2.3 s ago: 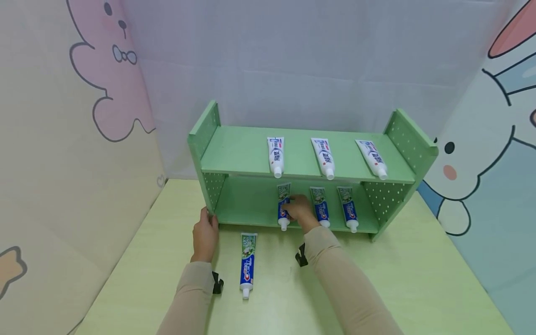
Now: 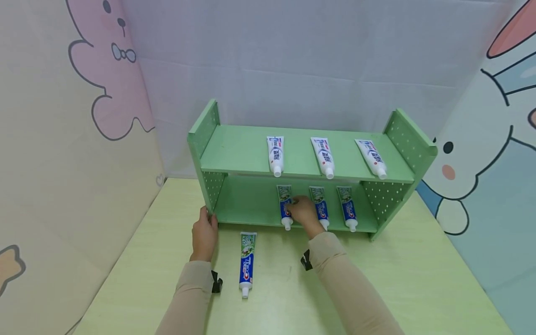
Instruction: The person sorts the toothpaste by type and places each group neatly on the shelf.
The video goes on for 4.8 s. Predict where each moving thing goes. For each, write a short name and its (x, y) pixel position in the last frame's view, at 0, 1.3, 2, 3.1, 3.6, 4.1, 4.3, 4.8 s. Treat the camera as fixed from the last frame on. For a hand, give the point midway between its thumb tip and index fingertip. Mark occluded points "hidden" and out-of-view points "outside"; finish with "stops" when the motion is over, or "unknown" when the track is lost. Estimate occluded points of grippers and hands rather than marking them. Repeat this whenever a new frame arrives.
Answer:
right hand: (289, 202) (284, 204) (273, 209) (258, 234) (253, 247) (250, 259) (250, 261) (249, 264)

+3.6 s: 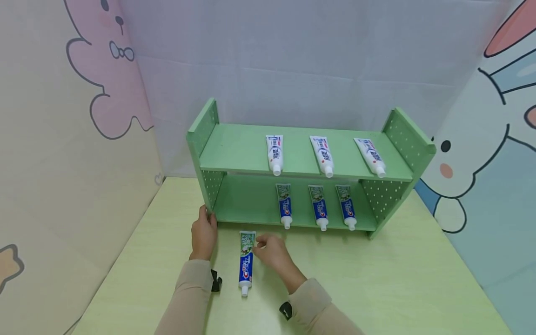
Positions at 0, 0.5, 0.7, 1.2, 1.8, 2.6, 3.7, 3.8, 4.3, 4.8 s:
right hand: (253, 245) (250, 257) (249, 260) (248, 263) (247, 262) (244, 262) (242, 261) (243, 261) (245, 262) (247, 262)

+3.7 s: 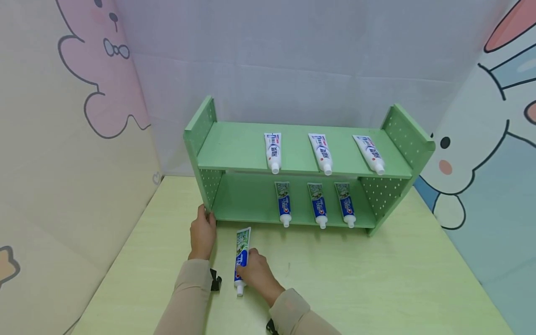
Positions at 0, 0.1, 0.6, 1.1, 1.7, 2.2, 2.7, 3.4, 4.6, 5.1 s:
green and blue toothpaste tube: (242, 260) (242, 261) (243, 261) (245, 261) (244, 259) (244, 252) (245, 239) (248, 221) (248, 207) (248, 204)
right hand: (242, 260) (242, 260) (244, 261) (246, 261) (245, 259) (244, 252) (246, 238) (249, 221) (250, 205) (249, 202)

